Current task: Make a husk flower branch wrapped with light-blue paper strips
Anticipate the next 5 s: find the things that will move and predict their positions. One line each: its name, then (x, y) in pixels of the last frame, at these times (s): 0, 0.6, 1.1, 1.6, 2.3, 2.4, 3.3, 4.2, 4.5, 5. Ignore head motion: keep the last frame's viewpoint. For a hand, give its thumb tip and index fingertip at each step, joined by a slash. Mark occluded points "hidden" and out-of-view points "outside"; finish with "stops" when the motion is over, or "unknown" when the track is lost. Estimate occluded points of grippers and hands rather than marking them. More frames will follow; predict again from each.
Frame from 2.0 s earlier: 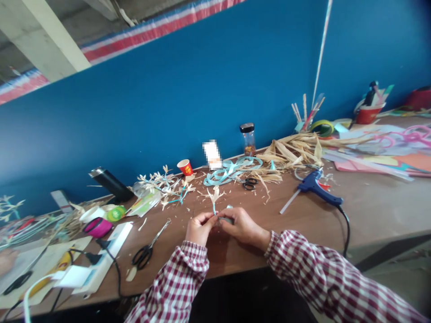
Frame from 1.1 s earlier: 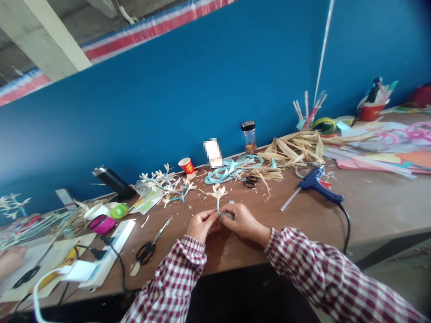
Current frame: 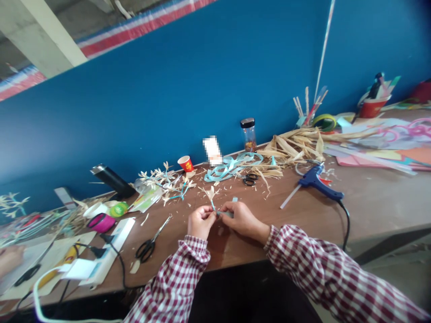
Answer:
husk flower stem with light-blue paper strip: (213, 203) (214, 204) (215, 206) (213, 203) (199, 211) (197, 212) (203, 216) stops
left hand: (218, 212)/(216, 210) (221, 213)/(217, 210) (219, 218)/(217, 212) (220, 214)/(217, 209) (205, 218)/(202, 215) (201, 219)/(200, 216) (207, 221)/(206, 220) (212, 223)/(209, 220) (211, 225)/(209, 220) (209, 228)/(209, 221)
right hand: (222, 215)/(221, 217) (223, 215)/(222, 217) (222, 217)/(222, 219) (223, 213)/(222, 216) (227, 209)/(226, 210) (229, 208)/(226, 209) (210, 218)/(211, 220) (212, 220)/(214, 221) stops

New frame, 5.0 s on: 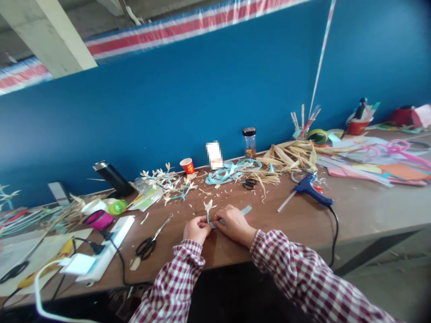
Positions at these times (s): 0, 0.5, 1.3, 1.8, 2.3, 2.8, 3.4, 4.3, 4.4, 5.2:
blue hot glue gun: (308, 187) (308, 187) (308, 187) (308, 187) (308, 187) (308, 187) (308, 187) (309, 186) (308, 185) (328, 175)
left hand: (211, 227)/(210, 220) (209, 224)/(208, 219) (205, 229)/(207, 225) (221, 248)/(218, 249) (225, 264)/(221, 270) (227, 271)/(224, 276) (242, 286)/(244, 273) (208, 246)/(211, 239) (209, 244)/(212, 237) (218, 246)/(221, 235)
right hand: (216, 221)/(217, 222) (237, 224)/(227, 216) (244, 226)/(238, 225) (224, 263)/(222, 258) (230, 271)/(225, 264) (236, 273)/(231, 270) (240, 276)/(243, 279) (309, 196)/(312, 188) (311, 195)/(316, 187) (329, 181)/(328, 176)

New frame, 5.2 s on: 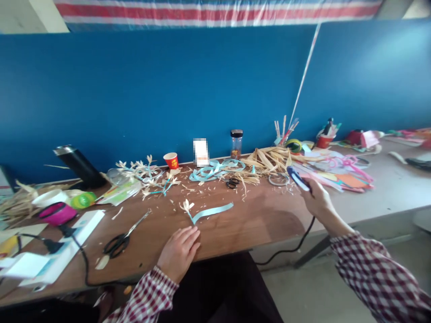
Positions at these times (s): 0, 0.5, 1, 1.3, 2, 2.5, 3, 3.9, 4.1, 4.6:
husk flower stem with light-blue paper strip: (191, 216) (190, 217) (190, 214) (197, 213) (197, 210) (198, 210) (192, 213) (187, 220) stops
blue hot glue gun: (298, 180) (252, 196) (227, 202) (224, 205) (238, 206) (242, 208) (244, 210) (198, 222) stops
left hand: (197, 242)/(201, 232) (197, 243)/(199, 231) (191, 229)/(191, 233) (186, 231)/(187, 234) (195, 231)/(199, 223) (198, 208)/(195, 212) (195, 209)/(191, 210) (188, 216)/(185, 218) stops
right hand: (298, 185)/(298, 180) (253, 207)/(256, 210) (225, 212)/(227, 201) (224, 215)/(226, 210) (236, 218)/(239, 212) (241, 221)/(242, 212) (241, 223)/(243, 216) (209, 227)/(211, 233) (208, 227)/(211, 233) (206, 225)/(207, 229)

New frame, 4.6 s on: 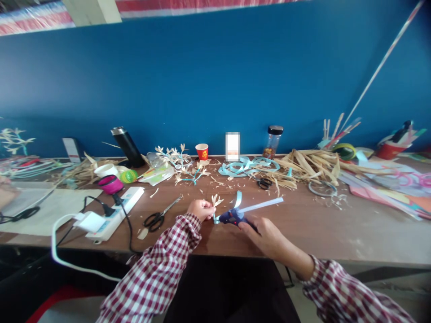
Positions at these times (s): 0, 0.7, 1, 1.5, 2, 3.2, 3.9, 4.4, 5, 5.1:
blue hot glue gun: (234, 217) (230, 214) (227, 212) (227, 211) (229, 212) (229, 210) (230, 210) (227, 215) stops
right hand: (242, 222)/(241, 226) (239, 217)/(241, 230) (238, 216)/(239, 230) (238, 215)/(242, 231) (239, 214)/(244, 230) (239, 213)/(246, 230) (240, 212)/(245, 230) (239, 218)/(244, 233) (238, 217)/(243, 231) unknown

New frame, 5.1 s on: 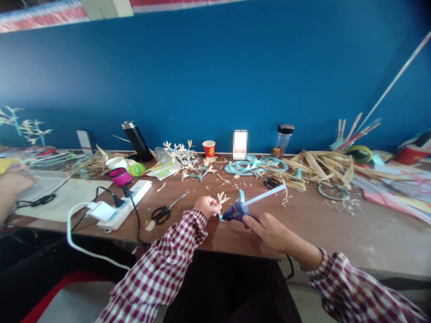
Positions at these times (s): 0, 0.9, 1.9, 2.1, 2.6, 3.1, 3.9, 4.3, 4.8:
husk flower stem with light-blue paper strip: (220, 209) hidden (220, 205) (221, 204) (233, 213) (231, 217) (233, 219) (235, 221) (238, 224)
blue hot glue gun: (236, 212) (238, 211) (341, 200) (342, 204) (348, 205) stops

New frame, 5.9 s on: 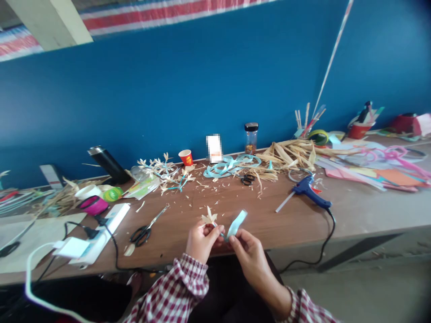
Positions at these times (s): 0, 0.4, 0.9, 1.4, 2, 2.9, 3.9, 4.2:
husk flower stem with light-blue paper strip: (216, 228) (216, 227) (217, 226) (222, 226) stops
left hand: (225, 224)/(219, 228) (224, 226)/(222, 227) (224, 227)/(221, 230) (229, 230)/(224, 232) (234, 234)/(233, 230) (235, 234)/(229, 238) stops
right hand: (231, 237)/(225, 238) (232, 236)/(228, 238) (233, 238)/(230, 242) (234, 240)/(236, 244) (235, 238)/(235, 236) (236, 245)/(236, 247) (236, 243)/(239, 249) (236, 243)/(235, 247)

